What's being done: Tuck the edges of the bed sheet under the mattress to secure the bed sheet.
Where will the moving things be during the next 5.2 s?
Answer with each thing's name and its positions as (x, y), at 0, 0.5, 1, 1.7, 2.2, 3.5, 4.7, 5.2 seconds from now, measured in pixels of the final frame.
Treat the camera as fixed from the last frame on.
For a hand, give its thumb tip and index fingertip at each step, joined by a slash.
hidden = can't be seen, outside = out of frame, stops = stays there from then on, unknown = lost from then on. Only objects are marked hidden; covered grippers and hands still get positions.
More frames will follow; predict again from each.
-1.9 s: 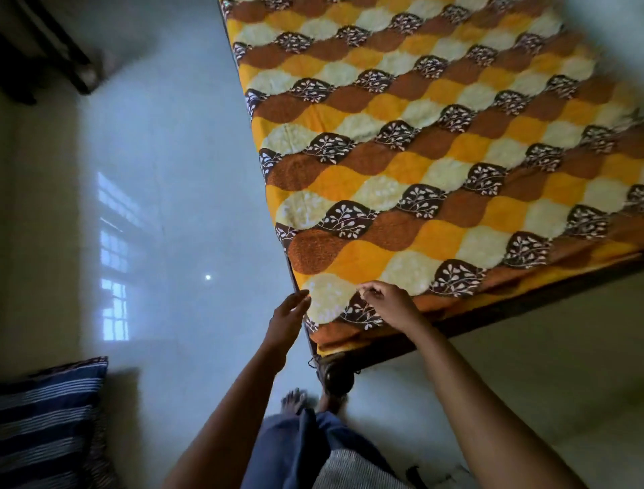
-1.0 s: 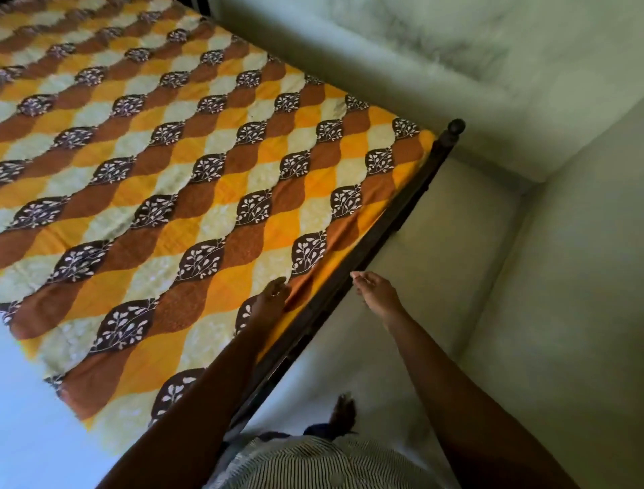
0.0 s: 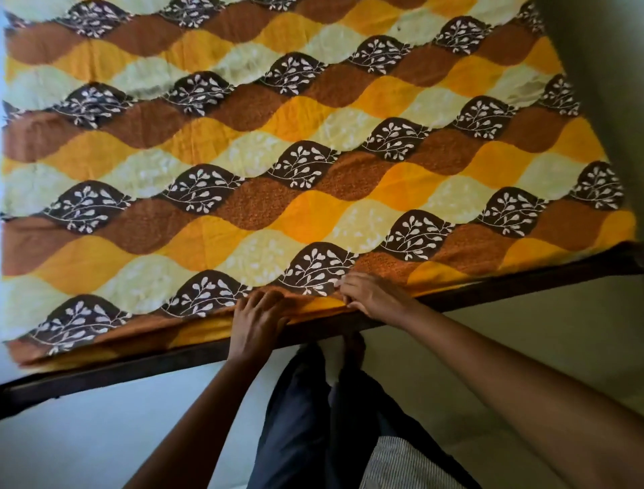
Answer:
orange and brown patterned bed sheet: (292, 161) (303, 150) (283, 155) (273, 166) (261, 164) (235, 28) stops
left hand: (283, 329)/(285, 306) (271, 323)/(276, 314) (179, 348)/(189, 335) (147, 344)/(153, 333) (109, 356)/(116, 357) (476, 249)/(434, 222) (444, 195)/(411, 183) (504, 101)/(482, 82)
right hand: (348, 302)/(342, 296) (323, 312)/(312, 295) (297, 315)/(289, 313) (278, 310)/(279, 312) (193, 336)/(192, 329) (539, 226)/(525, 220) (492, 113)/(491, 98) (472, 60)/(471, 36)

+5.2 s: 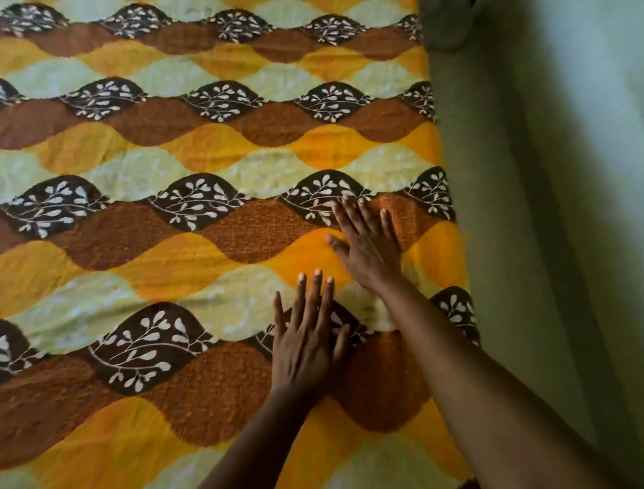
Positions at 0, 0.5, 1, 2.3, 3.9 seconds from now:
left hand: (351, 319)/(330, 275) (398, 300)/(376, 259) (404, 303)/(384, 259) outside (552, 43)/(500, 54)
right hand: (334, 234)/(344, 199) (416, 221)/(452, 205) (488, 314)/(468, 311) outside (642, 2)/(602, 28)

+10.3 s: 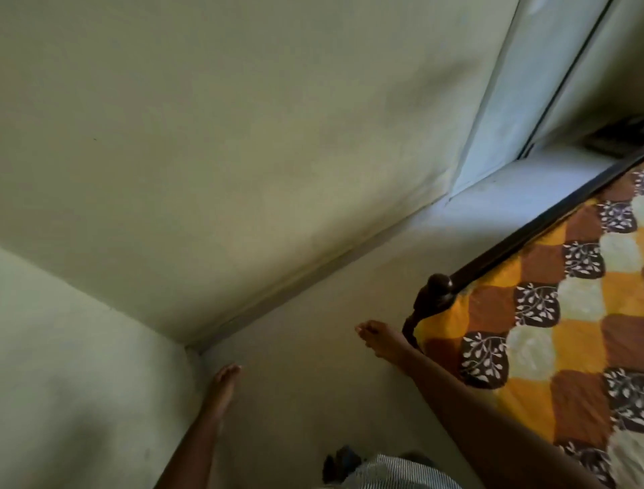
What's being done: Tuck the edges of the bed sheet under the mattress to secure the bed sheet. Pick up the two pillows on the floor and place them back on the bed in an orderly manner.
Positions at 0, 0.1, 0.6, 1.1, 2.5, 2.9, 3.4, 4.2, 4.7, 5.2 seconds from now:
navy pillow with white stripes: (624, 131) (624, 131) (624, 131) (624, 131) (624, 131) (624, 131) (624, 131) outside outside outside
left hand: (237, 371)/(236, 368) (228, 360)/(225, 359) (307, 225)/(307, 230) (410, 160)/(411, 166) (610, 62)/(605, 70) outside outside outside outside outside
right hand: (360, 331)/(361, 334) (341, 306)/(341, 307) (407, 201)/(406, 212) (484, 193)/(479, 198) outside outside outside outside outside outside

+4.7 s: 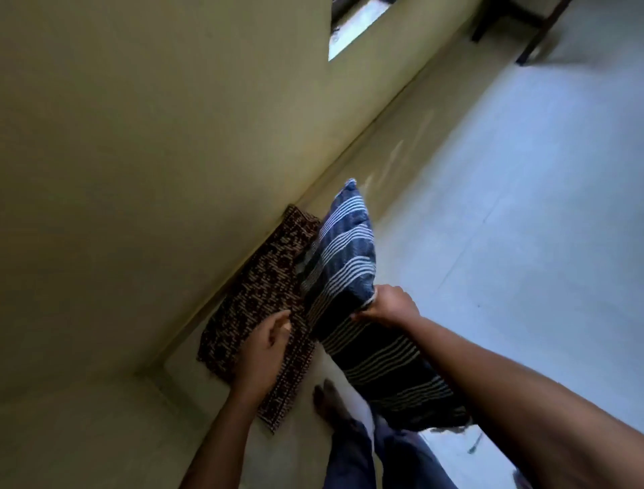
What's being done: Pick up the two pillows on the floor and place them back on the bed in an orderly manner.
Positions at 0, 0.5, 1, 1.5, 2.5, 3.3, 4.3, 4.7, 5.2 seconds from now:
navy pillow with white stripes: (357, 318) (467, 404) outside outside outside outside outside outside outside
left hand: (293, 322)/(299, 307) (603, 449)/(505, 356) outside outside unknown
right hand: (354, 319)/(368, 302) (549, 381)/(519, 350) outside outside unknown

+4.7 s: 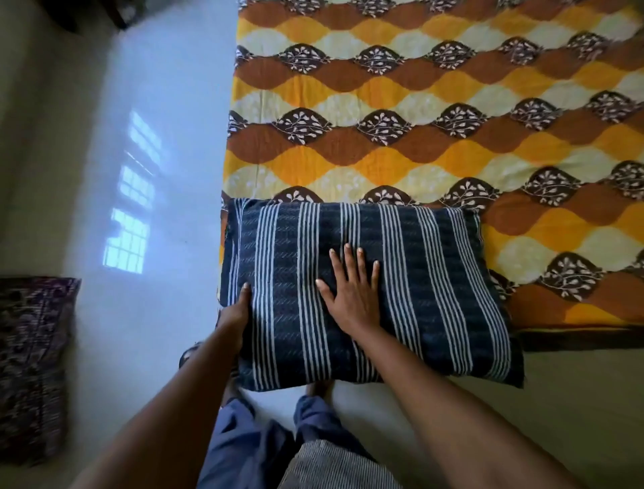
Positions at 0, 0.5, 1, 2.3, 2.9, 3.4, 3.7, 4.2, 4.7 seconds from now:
navy pillow with white stripes: (362, 292) (247, 237) stops
maroon patterned pillow: (33, 363) (33, 363) (33, 363) (31, 347) outside outside outside outside (291, 394)
left hand: (245, 285)/(246, 313) (160, 308)/(168, 300) outside outside outside outside outside outside unknown
right hand: (322, 281)/(335, 250) (220, 289)/(216, 283) outside outside/(34, 356) outside outside outside outside (527, 354)/(494, 345)

